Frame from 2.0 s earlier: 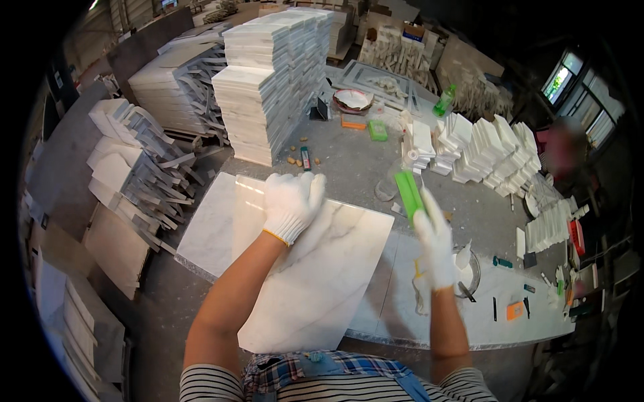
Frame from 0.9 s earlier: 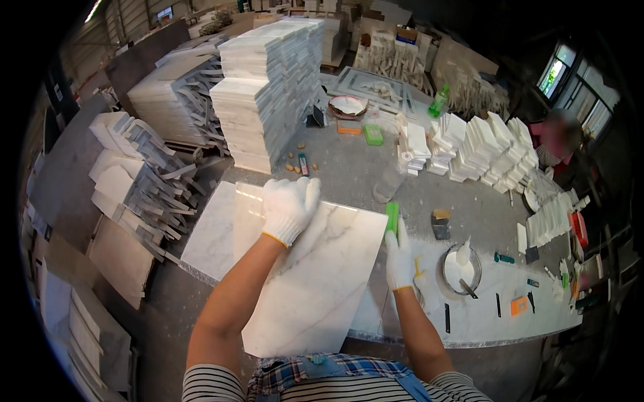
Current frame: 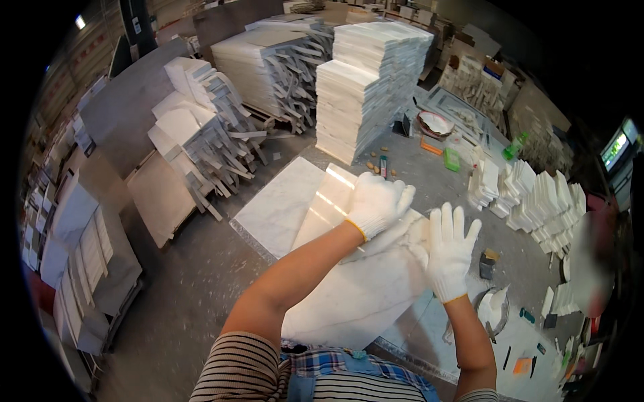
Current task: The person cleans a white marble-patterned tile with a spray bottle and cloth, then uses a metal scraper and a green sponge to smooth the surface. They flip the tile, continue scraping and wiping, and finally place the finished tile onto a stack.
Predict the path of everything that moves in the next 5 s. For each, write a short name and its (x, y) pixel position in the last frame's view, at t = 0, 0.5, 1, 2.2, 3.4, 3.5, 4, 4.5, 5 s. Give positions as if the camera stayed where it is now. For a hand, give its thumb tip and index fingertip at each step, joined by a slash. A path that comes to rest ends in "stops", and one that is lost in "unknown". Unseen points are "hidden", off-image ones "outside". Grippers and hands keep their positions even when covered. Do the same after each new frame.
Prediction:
white marble tile with grey veins: (357, 263) (368, 263) (347, 262) (349, 272) (311, 201) (315, 193) (325, 186) (327, 189) (317, 193)
left hand: (410, 190)/(393, 199) (411, 189)/(396, 196) (272, 221)/(255, 207) (261, 322)/(277, 324) (219, 128)/(227, 140) (225, 119)/(231, 133) (240, 108)/(248, 117) (234, 105)/(244, 113) (223, 108)/(236, 110)
right hand: (415, 245)/(435, 209) (471, 216)/(485, 197) (410, 215)/(422, 216) (395, 193)/(413, 204) (474, 236)/(463, 244) (467, 241)/(457, 250) (463, 256)/(457, 258) (484, 258)/(481, 251) (509, 222)/(494, 215)

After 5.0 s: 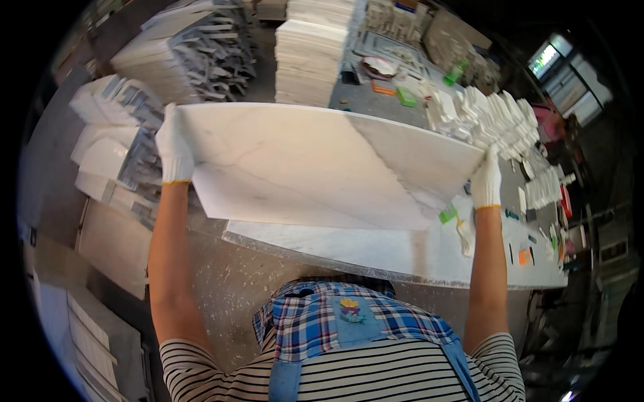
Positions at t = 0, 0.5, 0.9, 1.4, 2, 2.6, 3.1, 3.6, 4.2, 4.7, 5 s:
white marble tile with grey veins: (324, 166) (336, 172) (340, 172) (324, 174) (327, 193) (243, 276) (159, 362) (125, 378) (89, 362) (67, 345) (62, 338)
left hand: (169, 107)/(183, 105) (162, 111)/(177, 110) (157, 116)/(175, 116) (149, 135)/(178, 128) (176, 147)/(187, 146) (114, 310)/(125, 301) outside/(146, 400) outside unknown
right hand: (493, 146)/(476, 142) (487, 146)/(470, 143) (498, 155)/(470, 146) (487, 173)/(478, 163) (472, 183)/(474, 170) (394, 156)/(395, 140) (197, 219)/(198, 195) (86, 278)/(92, 264) (56, 284)/(60, 274) (44, 275)/(47, 270) (44, 274)/(47, 271)

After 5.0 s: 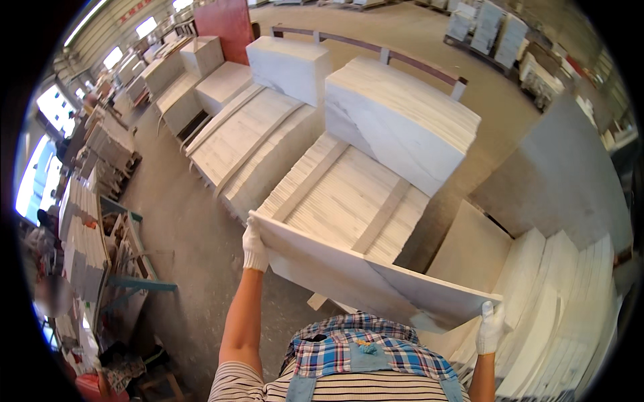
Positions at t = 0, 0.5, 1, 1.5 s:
white marble tile with grey veins: (362, 281) (374, 185) (371, 170) (373, 176)
left hand: (247, 216)/(263, 212) (271, 150)/(287, 158) (276, 142)/(293, 148) (299, 153)/(302, 162)
right hand: (488, 301)/(487, 301) (471, 205)/(471, 211) (460, 192)/(459, 198) (467, 201)/(457, 208)

